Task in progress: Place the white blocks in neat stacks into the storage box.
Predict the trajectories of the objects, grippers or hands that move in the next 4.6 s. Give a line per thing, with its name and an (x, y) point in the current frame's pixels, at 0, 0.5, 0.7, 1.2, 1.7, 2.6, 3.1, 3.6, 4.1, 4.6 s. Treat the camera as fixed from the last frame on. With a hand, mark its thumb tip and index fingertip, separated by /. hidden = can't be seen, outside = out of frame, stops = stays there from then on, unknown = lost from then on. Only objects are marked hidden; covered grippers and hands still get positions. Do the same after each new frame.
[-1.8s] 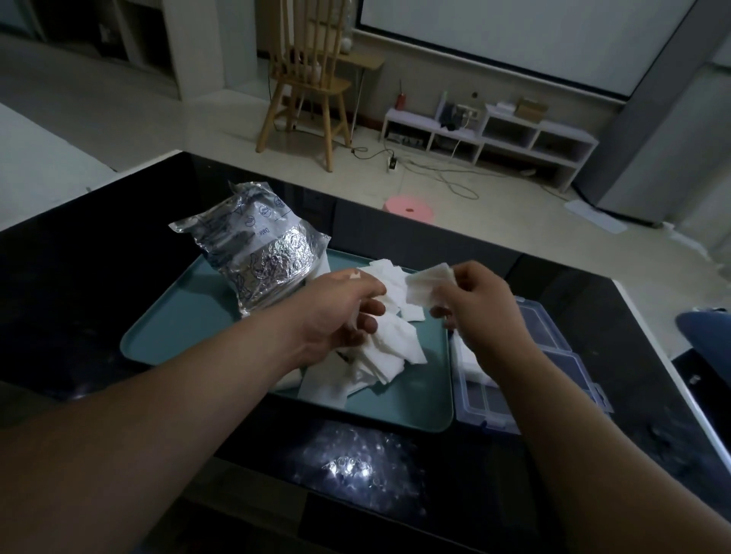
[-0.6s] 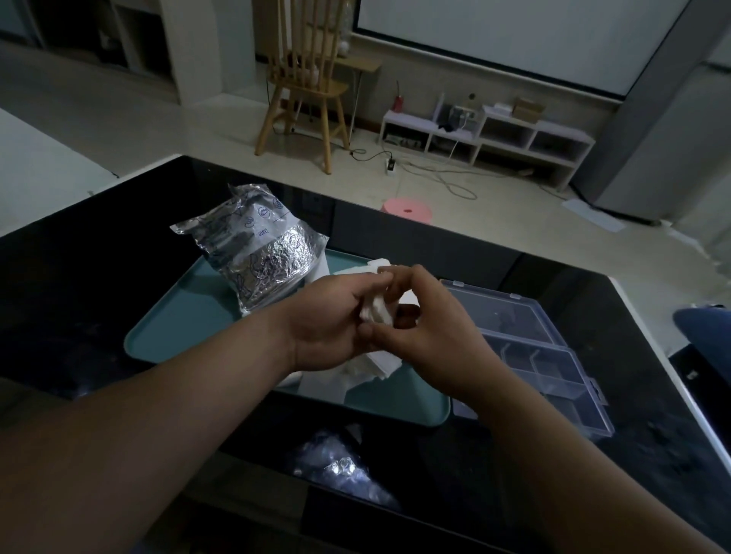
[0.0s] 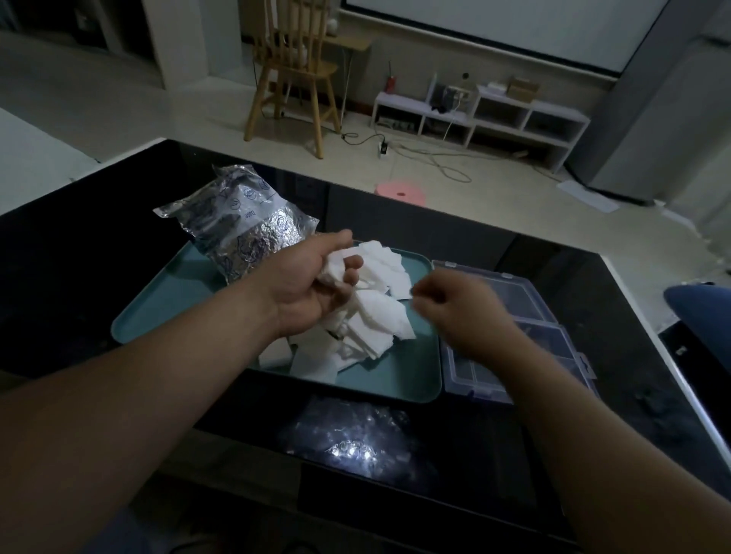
stack of white pads: (335, 270) (341, 284) (339, 281) (339, 246) (379, 282) (385, 281) (472, 288) (484, 289) (519, 306) (492, 333)
white square pad: (388, 314) (389, 311) (392, 299) (400, 266) hidden hidden hidden hidden hidden hidden
left hand: (356, 237)/(353, 243) (363, 259)/(364, 258) (358, 255)/(363, 253) (366, 257)/(368, 246) (401, 301)/(403, 270) (403, 241)/(410, 259) (466, 283)/(477, 275) (469, 296)/(481, 262) (475, 316)/(482, 305) (474, 329)/(480, 320)
right hand: (412, 300)/(412, 292) (397, 301)/(392, 307) (364, 307)/(362, 292) (406, 259)/(402, 281) (399, 273)/(387, 306) (421, 269)/(425, 291) (472, 282)/(462, 299) (478, 303)/(468, 306) (522, 309)/(532, 295) (500, 331)/(500, 335)

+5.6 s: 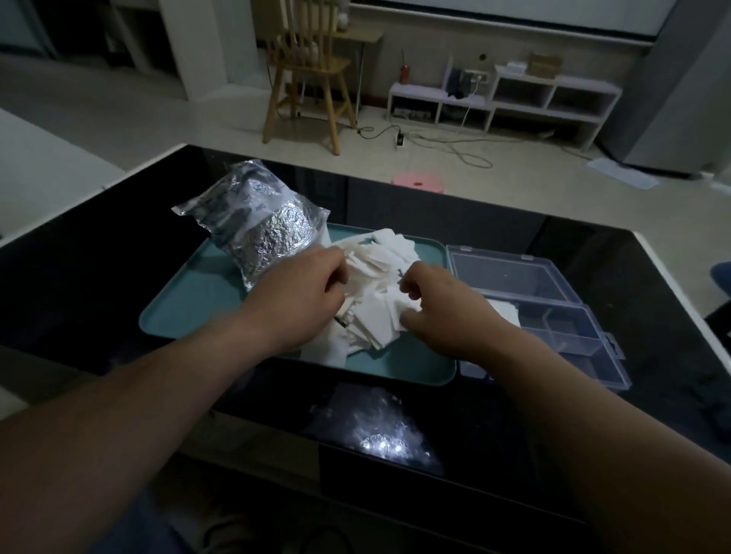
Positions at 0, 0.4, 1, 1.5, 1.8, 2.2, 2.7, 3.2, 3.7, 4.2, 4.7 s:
stack of white pads: hidden hidden (364, 266) (318, 199) (318, 248) (326, 244) (352, 266) (351, 266) (351, 266) (347, 274) (347, 271)
left hand: (339, 285)/(342, 284) (356, 252)/(352, 245) (356, 272)/(366, 236) (341, 188)/(341, 186) (323, 204)/(335, 224) (345, 217)/(351, 231) (371, 211)/(395, 249) (383, 300)/(392, 285) (372, 218)/(391, 251) (358, 213)/(388, 243) (357, 232)/(390, 250)
right hand: (404, 312)/(402, 289) (372, 269)/(385, 236) (381, 275)/(379, 255) (369, 262)/(370, 237) (364, 263)/(365, 264) (393, 238)/(395, 231) (369, 252)/(371, 251) (355, 252)/(352, 243) (336, 286)/(349, 233) (329, 308)/(359, 270) (356, 285)/(365, 282)

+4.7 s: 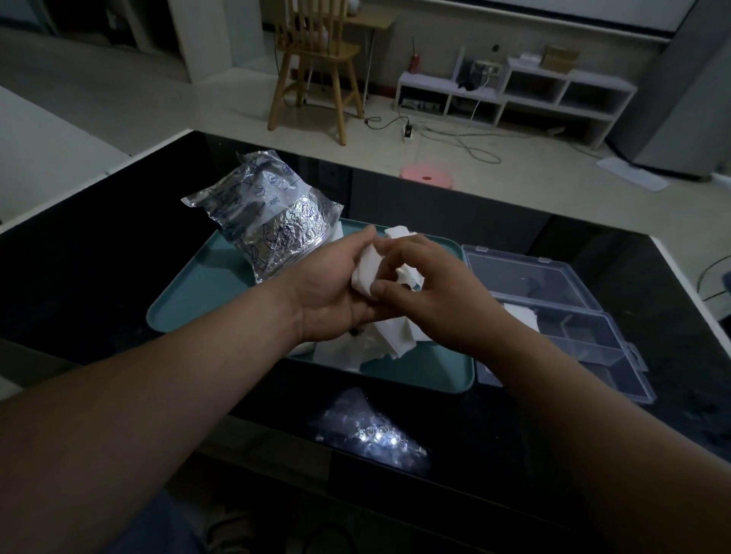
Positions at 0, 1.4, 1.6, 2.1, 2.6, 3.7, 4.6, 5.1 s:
stack of white pads: (367, 272) (364, 286) (365, 293) (377, 281) (369, 277) (388, 282) (447, 294) (459, 300)
white square pad: hidden (419, 303) (426, 297) (394, 259) (422, 246) hidden hidden hidden
left hand: (378, 230)/(413, 252) (380, 268)/(393, 261) (383, 277)/(395, 263) (397, 234)/(412, 256) (386, 248)/(399, 245) (400, 234)/(433, 256) (449, 246)/(478, 274) (448, 252)/(490, 277)
right hand: (375, 287)/(385, 284) (431, 314)/(439, 319) (446, 298)/(455, 316) (397, 263)/(408, 273) (440, 240)/(437, 254) (379, 313)/(401, 276) (428, 315)/(450, 280) (446, 321)/(463, 290)

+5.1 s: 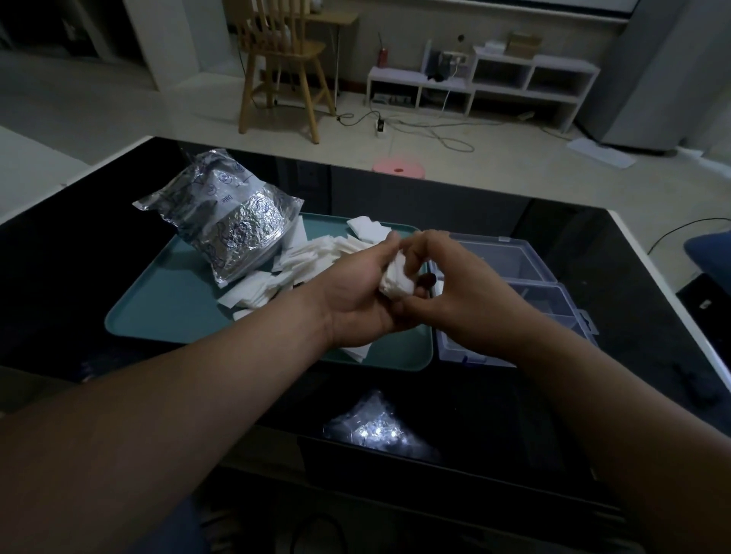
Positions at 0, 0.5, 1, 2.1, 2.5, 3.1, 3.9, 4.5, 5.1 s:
stack of white pads: (396, 278) (393, 279) (387, 268) (512, 287) (520, 296) (512, 306) (506, 304) stops
left hand: (396, 235)/(432, 255) (401, 237)/(418, 263) (388, 254)/(416, 252) (473, 314)/(478, 294) (486, 325)/(477, 313) (492, 324)/(485, 303) (312, 337)/(310, 312) (318, 321)/(317, 308) (293, 250)/(305, 245)
right hand: (395, 301)/(409, 270) (380, 314)/(406, 274) (383, 301)/(398, 269) (520, 293)/(523, 286) (531, 297)/(533, 292) (531, 297)/(530, 294) (334, 340)/(358, 309) (349, 321)/(368, 329) (377, 247)/(374, 247)

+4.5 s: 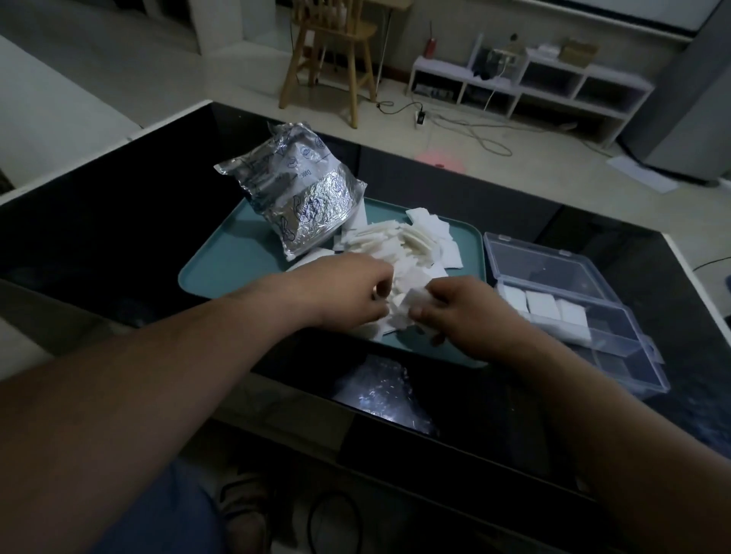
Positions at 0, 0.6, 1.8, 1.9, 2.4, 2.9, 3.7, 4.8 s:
stack of white pads: hidden (361, 261) (364, 231) (360, 230) (381, 240) (402, 260) (359, 225) (373, 255)
white square pad: hidden (426, 285) (422, 297) (425, 294) (449, 256) (408, 253) hidden hidden
left hand: (385, 306)/(384, 293) (374, 233)/(385, 230) (375, 248)/(391, 228) (371, 250)/(387, 229) (391, 263)/(407, 236) (418, 253)/(414, 245) (385, 231)/(385, 228) (398, 237)/(405, 246)
right hand: (416, 310)/(434, 320) (458, 241)/(452, 240) (439, 294)/(423, 271) (443, 297)/(422, 281) (468, 259)/(465, 273) (415, 274)/(416, 287) (459, 245)/(444, 249) (435, 258)/(429, 263)

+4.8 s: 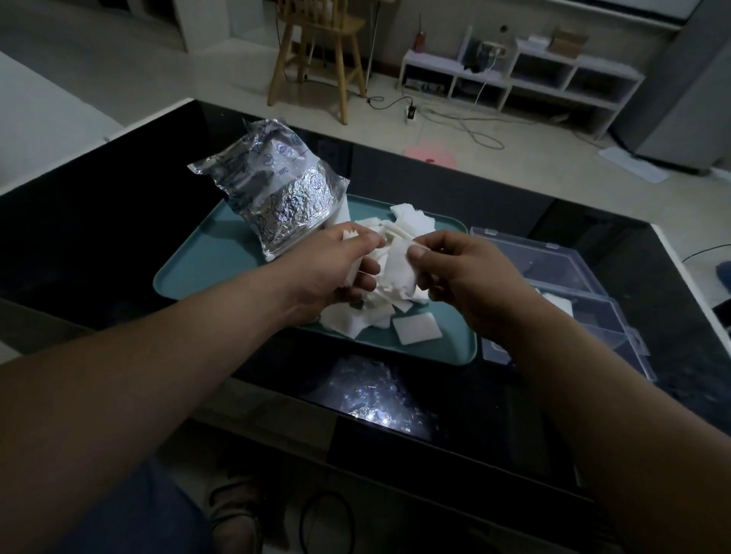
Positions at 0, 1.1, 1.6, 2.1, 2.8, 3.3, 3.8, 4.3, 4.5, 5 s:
stack of white pads: (352, 254) (345, 250) (357, 252) (328, 245) (329, 247) (340, 245) (399, 266) (398, 260) (426, 256) (475, 282)
white square pad: (417, 328) (408, 329) (398, 248) hidden hidden hidden hidden hidden hidden hidden
white square pad: (346, 319) (346, 319) (346, 319) (346, 319) (353, 319) (391, 280) (425, 278) hidden hidden hidden
left hand: (376, 235)/(384, 243) (364, 256)/(372, 242) (390, 232)/(386, 242) (339, 222)/(344, 213) (343, 229)/(348, 220) (359, 240)/(363, 226) (419, 282)/(413, 253) (425, 226)/(423, 236) (455, 204)/(462, 234) (495, 218)/(527, 269)
right hand: (415, 255)/(409, 260) (418, 327)/(412, 308) (406, 246)/(411, 262) (366, 336)/(339, 302) (363, 323)/(349, 308) (410, 290)/(420, 299) (426, 282)/(421, 291) (429, 283)/(435, 279) (459, 245)/(464, 236) (459, 309)/(487, 278)

